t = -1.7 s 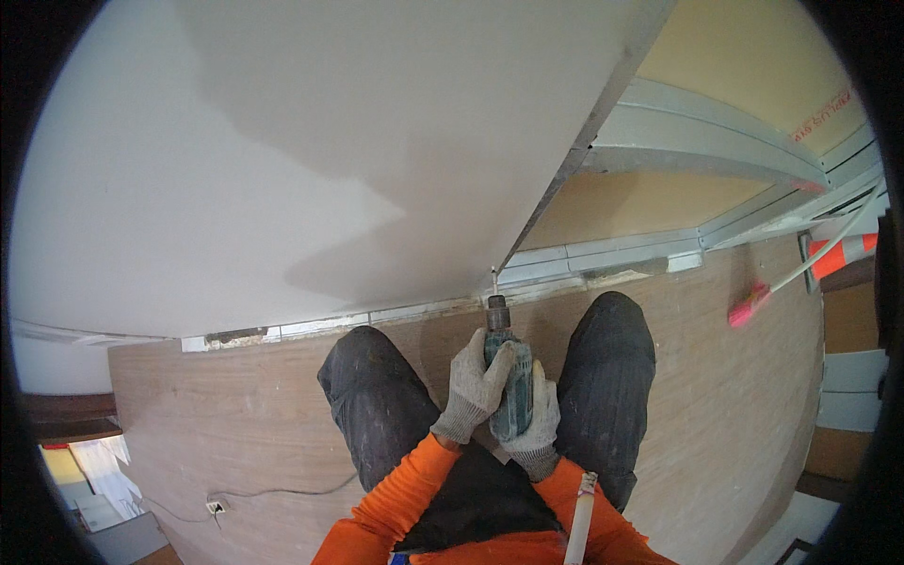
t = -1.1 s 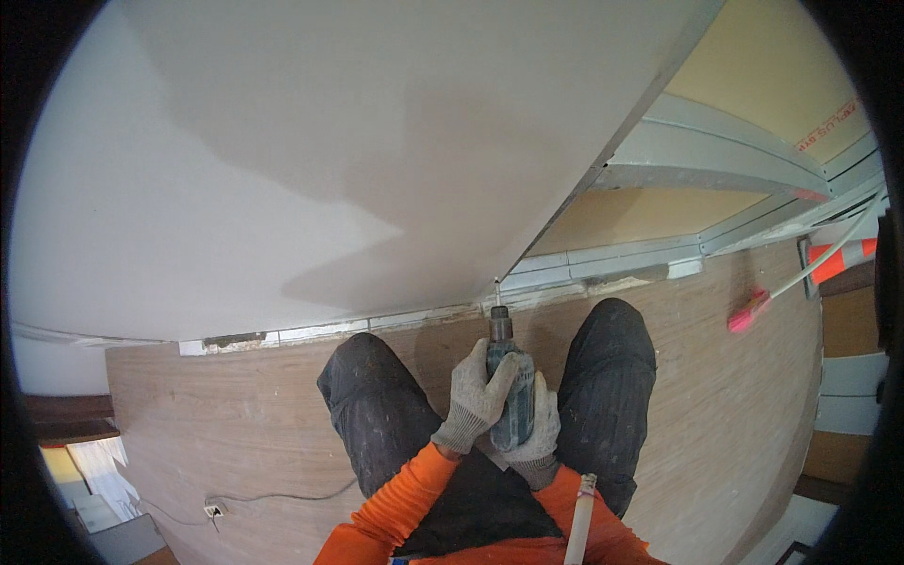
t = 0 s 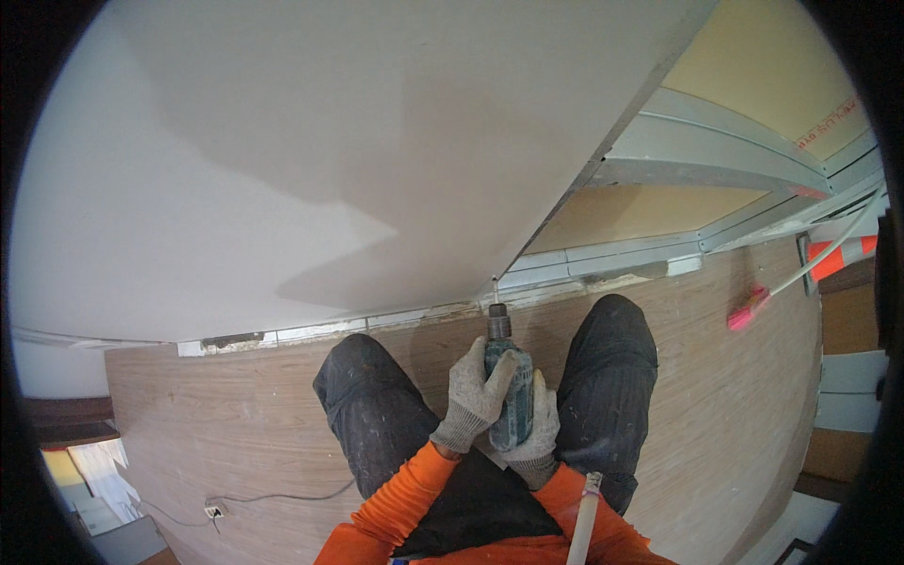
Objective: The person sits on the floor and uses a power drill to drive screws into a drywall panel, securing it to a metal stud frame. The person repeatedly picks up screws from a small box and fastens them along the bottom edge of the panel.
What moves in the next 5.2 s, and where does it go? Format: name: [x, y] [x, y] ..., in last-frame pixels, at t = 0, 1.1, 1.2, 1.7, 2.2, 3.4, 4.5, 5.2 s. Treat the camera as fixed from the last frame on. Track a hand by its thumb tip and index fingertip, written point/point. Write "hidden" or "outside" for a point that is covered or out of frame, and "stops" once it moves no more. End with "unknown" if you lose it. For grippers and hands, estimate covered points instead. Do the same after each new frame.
dark teal power drill: [510, 384] [493, 381] [487, 385] [477, 392] [480, 395] stops
black drywall screw: [494, 278] [478, 272] [470, 274] [457, 284] [453, 291] stops
left hand: [511, 354]/[499, 349] [486, 340]/[483, 334] [481, 340]/[480, 334] [472, 348]/[457, 343] [476, 351]/[469, 346] [483, 351]/[479, 346] stops
right hand: [481, 424]/[535, 374] [473, 420]/[523, 371] [468, 421]/[517, 371] [456, 431]/[503, 379] stops

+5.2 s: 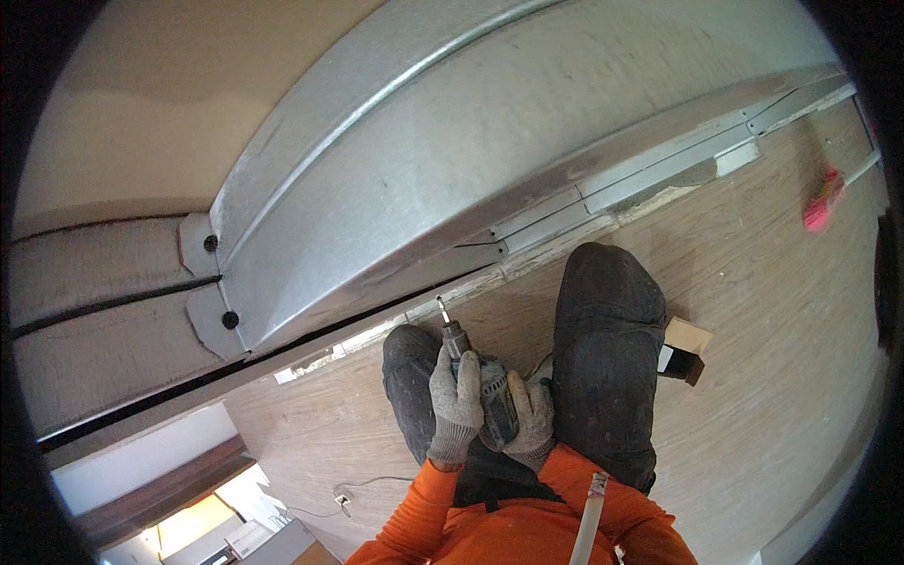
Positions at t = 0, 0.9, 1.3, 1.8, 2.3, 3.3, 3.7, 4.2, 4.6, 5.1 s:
dark teal power drill: [490, 388] [491, 379] [490, 377] [490, 375] [489, 372] [491, 368] [490, 367] [486, 367] [470, 395] [477, 431]
black drywall screw: [439, 298] [440, 288] [440, 283] [440, 281] [440, 279] [441, 276] [439, 273] hidden hidden hidden
left hand: [469, 355]/[471, 344] [467, 345]/[472, 338] [468, 339]/[475, 335] [468, 335]/[474, 334] [467, 333]/[475, 331] [469, 328]/[476, 325] [467, 327]/[473, 322] [468, 324]/[477, 321] [449, 355]/[455, 351] [456, 403]/[464, 399]
right hand: [483, 422]/[511, 375] [485, 413]/[513, 365] [488, 407]/[512, 359] [487, 405]/[514, 358] [486, 403]/[512, 356] [493, 399]/[515, 353] [492, 399]/[514, 350] [498, 402]/[512, 350] [522, 429]/[521, 389] [664, 332]/[667, 330]

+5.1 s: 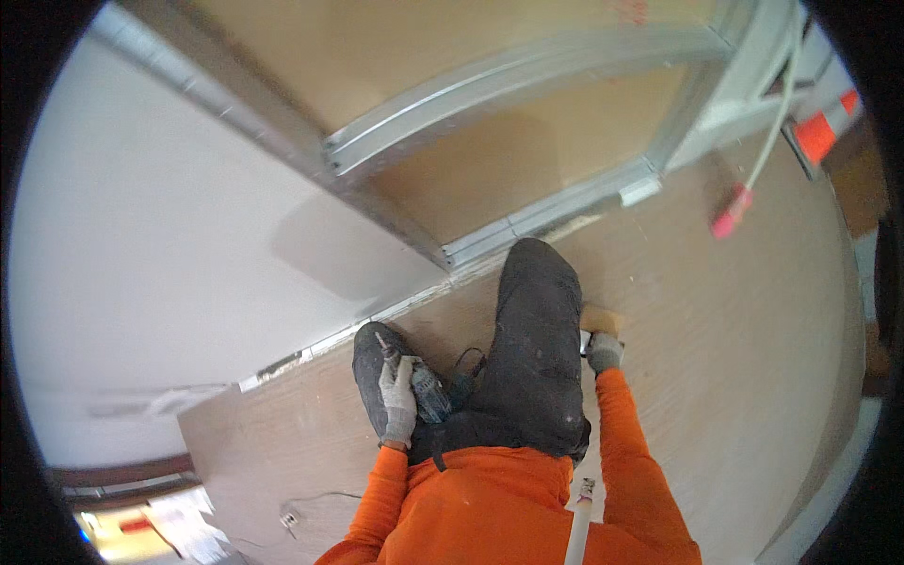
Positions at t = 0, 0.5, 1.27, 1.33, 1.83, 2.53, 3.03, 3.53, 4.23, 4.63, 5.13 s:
dark teal power drill: [425, 387] [438, 398] [451, 374] [451, 372] [448, 365] [451, 369] [451, 366] [439, 355] [415, 338] [407, 325] [407, 327]
black drywall screw: hidden hidden hidden hidden hidden [440, 316] [438, 321] [420, 303] [350, 219] [332, 209] [334, 210]
left hand: [409, 358]/[415, 359] [427, 376]/[428, 374] [447, 367]/[444, 364] [450, 364]/[444, 361] [453, 359]/[445, 354] [462, 369]/[454, 363] [462, 369]/[452, 364] [448, 352]/[441, 346] [367, 279]/[392, 275] [356, 264]/[384, 257] [351, 265]/[381, 261]
right hand: [591, 339]/[596, 340] [594, 337]/[602, 335] [614, 345]/[619, 345] [618, 345]/[620, 343] [484, 305]/[471, 302] [447, 317]/[441, 310] [440, 327]/[438, 326] [431, 327]/[430, 322] [438, 395]/[461, 335] [421, 383]/[448, 310] [422, 380]/[449, 316]

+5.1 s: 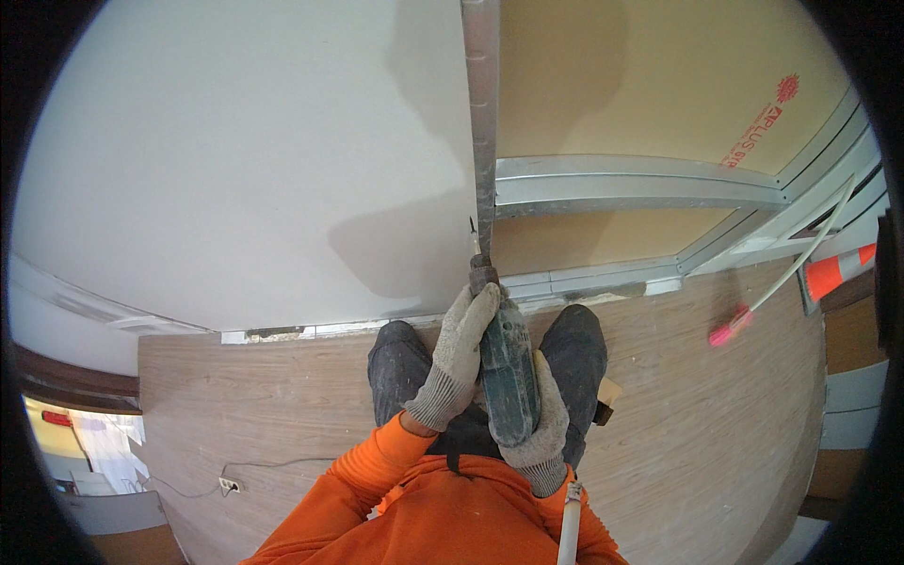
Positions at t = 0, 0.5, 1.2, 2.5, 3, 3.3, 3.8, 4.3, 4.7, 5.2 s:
dark teal power drill: [506, 356] [504, 354] [496, 358] [494, 356] [492, 356] [493, 356] [492, 353] [491, 356] [489, 356] [483, 347]
left hand: [487, 288]/[504, 291] [486, 284]/[504, 294] [484, 282]/[501, 299] [486, 271]/[500, 292] [485, 270]/[499, 288] [484, 269]/[499, 287] [482, 269]/[499, 286] [484, 267]/[500, 290] [482, 268]/[499, 290] [467, 263]/[497, 277]
right hand: [491, 403]/[537, 355] [484, 401]/[537, 352] [471, 397]/[519, 356] [468, 394]/[518, 358] [475, 394]/[513, 362] [473, 396]/[513, 361] [477, 392]/[519, 358] [476, 395]/[513, 363] [472, 395]/[509, 364] [464, 400]/[519, 349]

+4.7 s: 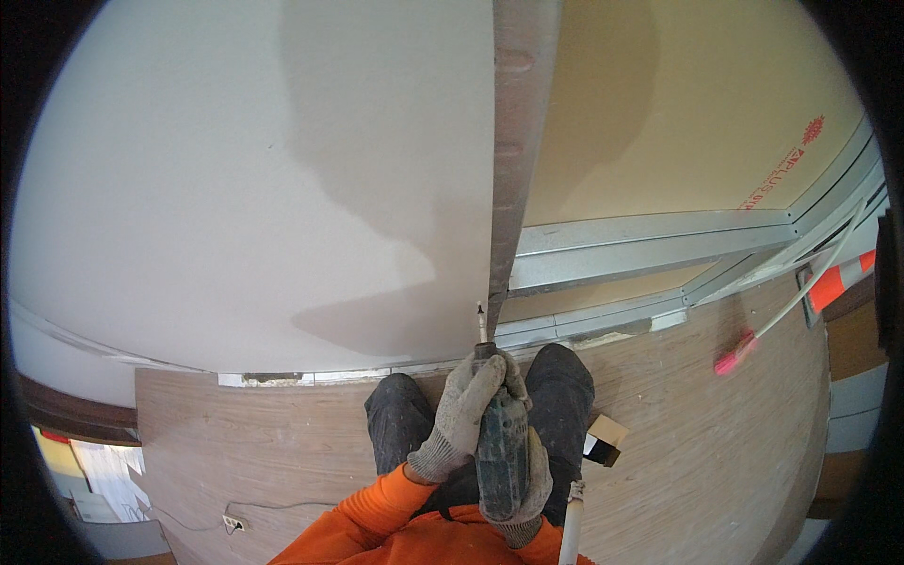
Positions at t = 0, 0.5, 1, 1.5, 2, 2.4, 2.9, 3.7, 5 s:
dark teal power drill: [501, 436] [497, 434] [491, 438] [495, 434] [494, 434] [495, 433] [482, 433] [481, 431] [488, 445]
left hand: [497, 359]/[513, 377] [480, 353]/[512, 363] [459, 378]/[505, 386] [463, 370]/[505, 384] [468, 371]/[506, 385] [471, 371]/[508, 385] [456, 366]/[504, 375] [465, 367]/[501, 379] [472, 380]/[509, 401]
right hand: [484, 466]/[520, 433] [476, 478]/[533, 430] [474, 483]/[534, 432] [502, 519]/[542, 428] [681, 425]/[660, 423] [673, 416]/[646, 418] [628, 365]/[548, 330] [621, 373]/[536, 354] [442, 502]/[515, 452]

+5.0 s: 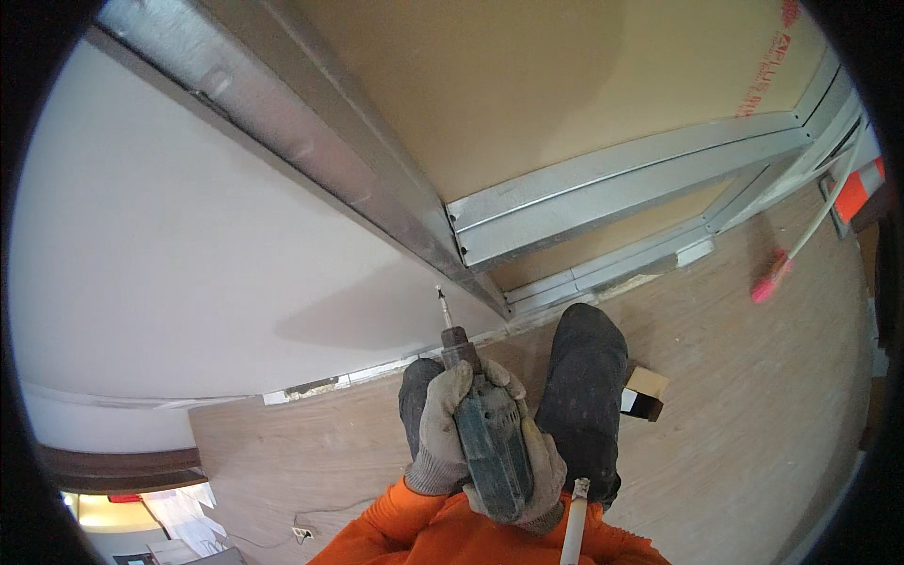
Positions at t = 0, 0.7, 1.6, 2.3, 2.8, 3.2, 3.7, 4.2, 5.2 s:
black drywall screw: [441, 292] [437, 305] [438, 308] [437, 309] [439, 308] [438, 308] [443, 309] [433, 312] [438, 315]
right hand: [459, 490]/[523, 431] [466, 502]/[515, 441] [463, 499]/[519, 446] [465, 501]/[509, 449] [466, 498]/[514, 446] [470, 485]/[518, 441] [472, 501]/[522, 439] [470, 517]/[524, 446] [463, 508]/[507, 451]

